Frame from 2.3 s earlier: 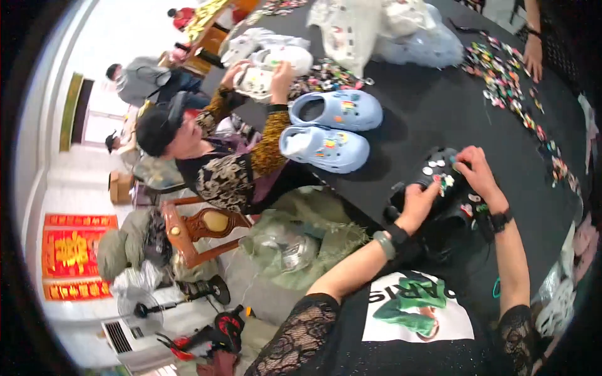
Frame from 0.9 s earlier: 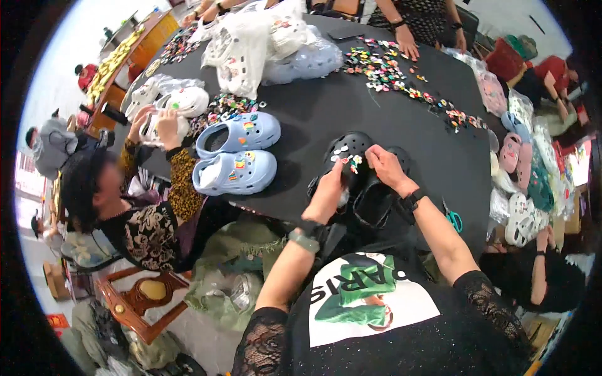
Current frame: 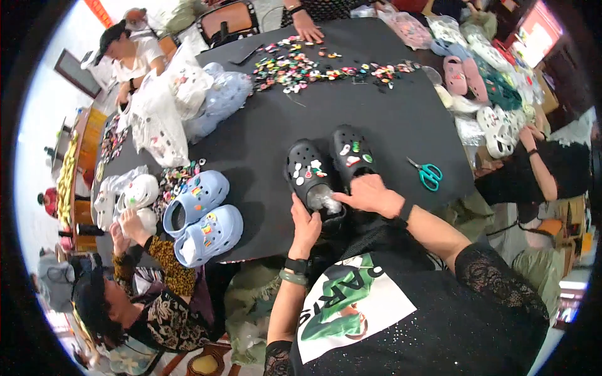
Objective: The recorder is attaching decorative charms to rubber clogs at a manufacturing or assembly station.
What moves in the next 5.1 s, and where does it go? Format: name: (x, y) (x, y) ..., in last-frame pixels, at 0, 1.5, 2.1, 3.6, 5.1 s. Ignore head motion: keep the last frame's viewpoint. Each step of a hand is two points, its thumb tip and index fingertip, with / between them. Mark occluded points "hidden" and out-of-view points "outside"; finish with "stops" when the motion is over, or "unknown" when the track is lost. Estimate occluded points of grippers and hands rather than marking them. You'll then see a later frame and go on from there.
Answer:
black clog with plastic stuffing: (312, 180) (423, 104) (416, 119) stops
black clog with charms: (354, 162) (433, 89) (414, 104) (440, 115) (440, 115)
white clog with strawberry charm: hidden hidden hidden (216, 323) (302, 168)
white clog with pink charms: hidden hidden hidden (228, 303) (338, 136)
clear plastic bag: hidden hidden hidden (223, 326) (320, 171)
left hand: (315, 213)/(293, 194) (279, 240)/(286, 237) (271, 299)/(281, 300) (239, 369)/(244, 371) (288, 160)/(283, 161)
right hand: (335, 197)/(360, 195) (437, 114)/(442, 111) (414, 142)/(423, 143) (335, 208)/(341, 202) (318, 154)/(316, 144)

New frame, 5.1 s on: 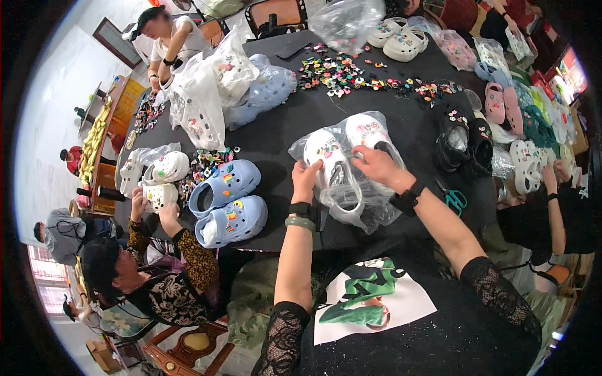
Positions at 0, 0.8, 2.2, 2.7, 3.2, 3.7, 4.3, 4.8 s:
white clog with strawberry charm: (333, 171) (321, 175) (331, 172) (342, 175) (345, 179) (343, 182) (341, 191) (345, 203)
white clog with pink charms: (373, 146) (363, 145) (374, 151) (374, 151) (374, 151) (369, 154) (366, 160) (355, 171)
clear plastic bag: (350, 177) (342, 174) (357, 178) (363, 175) (361, 178) (360, 178) (359, 182) (358, 186)
left hand: (320, 161)/(315, 160) (322, 186)/(298, 168) (330, 185)/(315, 172) (363, 196)/(328, 187) (364, 198)/(328, 188) (368, 222)/(367, 206) (386, 229)/(391, 213) (298, 200)/(319, 199)
right hand: (352, 161)/(351, 150) (357, 161)/(354, 157) (445, 126)/(445, 126) (342, 179)/(350, 175) (361, 177)/(368, 183) (398, 147)/(397, 152) (377, 201)/(382, 177) (380, 194)/(374, 186)

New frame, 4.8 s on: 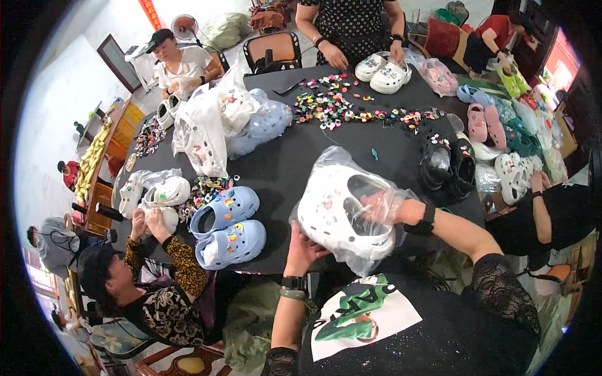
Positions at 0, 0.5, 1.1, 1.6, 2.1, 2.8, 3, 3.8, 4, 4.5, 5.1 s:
white clog with strawberry charm: (339, 226) (373, 251) (378, 233) (344, 219) stops
white clog with pink charms: (346, 196) (370, 210) (375, 191) (359, 183) stops
clear plastic bag: (350, 209) (317, 210) (260, 223) (272, 253) (321, 256) (319, 242) (325, 239) (375, 200) (411, 164) (369, 225) (365, 220)
left hand: (295, 223)/(314, 223) (265, 228)/(283, 216) (225, 247)/(216, 241) (244, 250)/(235, 236) (297, 264)/(307, 234) (306, 256)/(307, 243) (310, 254)/(301, 234) (354, 242)/(346, 216) (312, 238)/(302, 228) (351, 236)/(325, 214) (361, 236)/(322, 213)
right hand: (370, 214)/(365, 208) (390, 229)/(389, 222) (393, 214)/(393, 201) (365, 222)/(367, 204) (335, 249)/(324, 239) (352, 215)/(348, 211) (375, 219)/(365, 208) (387, 200)/(379, 185) (416, 170)/(412, 160) (376, 227)/(378, 227) (373, 216)/(373, 200)

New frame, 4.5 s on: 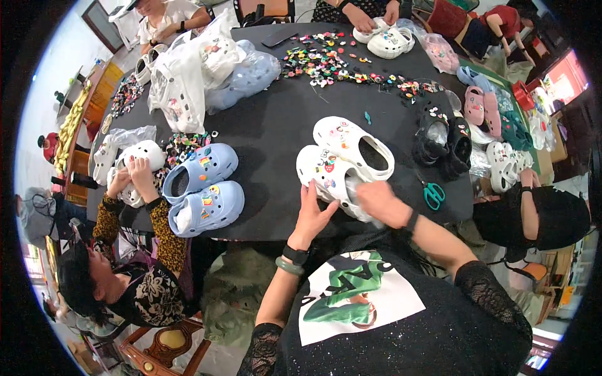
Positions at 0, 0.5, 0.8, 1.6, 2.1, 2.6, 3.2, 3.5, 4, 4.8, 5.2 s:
white clog with strawberry charm: (332, 181) (335, 181) (310, 172) (305, 173) stops
white clog with pink charms: (354, 148) (353, 145) (347, 171) (343, 175) (344, 177) (345, 177) (359, 181) (351, 178) (349, 180) (353, 181) (355, 182)
clear plastic bag: (357, 193) (354, 188) (307, 191) stops
left hand: (338, 203)/(311, 177) (348, 204)/(308, 175) (299, 186)/(291, 158) (341, 190)/(344, 183) (345, 178)/(342, 180) (336, 171)/(347, 169) (347, 165)/(357, 162) (345, 165)/(359, 161) (348, 170)/(353, 165) (355, 176)/(357, 169) (357, 178)/(359, 172)
right hand: (365, 196)/(367, 196) (363, 184)/(365, 167) (324, 197)/(331, 194) (350, 197)/(368, 169) (360, 161)/(358, 159) (350, 169)/(341, 163) (355, 161)/(357, 156) (365, 138)/(364, 137) (351, 163)/(350, 160) (359, 167)/(361, 164) (359, 168)/(358, 158)

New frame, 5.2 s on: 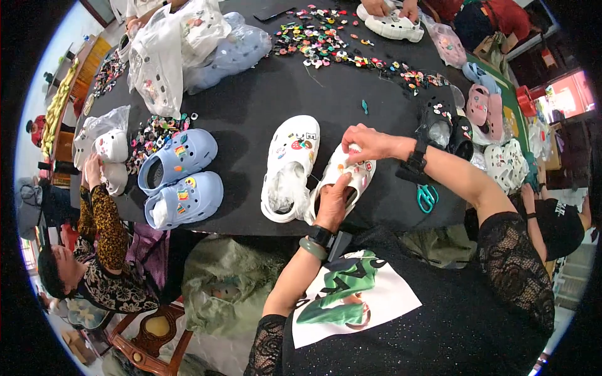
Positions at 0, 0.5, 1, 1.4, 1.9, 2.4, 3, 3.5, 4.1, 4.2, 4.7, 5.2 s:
left hand: (348, 175)/(351, 168) (354, 179)/(356, 192) (352, 174)/(357, 180) (354, 176)/(357, 171) (354, 178)/(358, 176) (354, 173)/(358, 167) (351, 165)/(353, 158) (349, 164)/(351, 156) (354, 173)/(356, 170) (355, 174)/(355, 170) (354, 172)/(355, 164) (367, 179)/(365, 174)
right hand: (351, 164)/(351, 152) (352, 169)/(345, 153) (351, 169)/(347, 157) (352, 163)/(350, 158) (349, 164)/(347, 158) (353, 166)/(348, 164) (354, 164)/(354, 160) (352, 166)/(349, 157) (353, 168)/(344, 152) (352, 167)/(344, 151) (353, 167)/(346, 158) (367, 171)/(347, 157)

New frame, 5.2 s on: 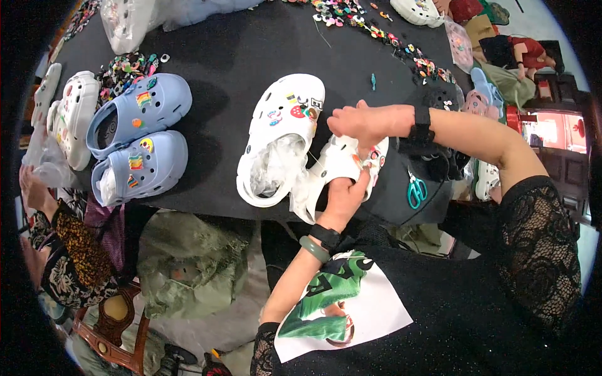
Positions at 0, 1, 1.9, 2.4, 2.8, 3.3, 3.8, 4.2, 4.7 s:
white clog with pink charms: (345, 169) (342, 159) (339, 157) (341, 158) (341, 163) (340, 164) (341, 166) (342, 159) (341, 155)
left hand: (369, 167)/(367, 160) (354, 155)/(357, 148) (354, 154)/(356, 149) (358, 152)/(357, 149) (353, 150)/(357, 145) (354, 155)/(352, 148) (358, 159)/(354, 150) (357, 149)/(359, 144) (340, 185)/(337, 178)
right hand: (367, 156)/(345, 135) (358, 141)/(356, 140) (374, 162)/(356, 146) (382, 161)/(367, 153) (355, 143)/(353, 136) (354, 153)/(345, 136) (356, 150)/(348, 136) (356, 143)/(356, 121) (361, 151)/(375, 128)

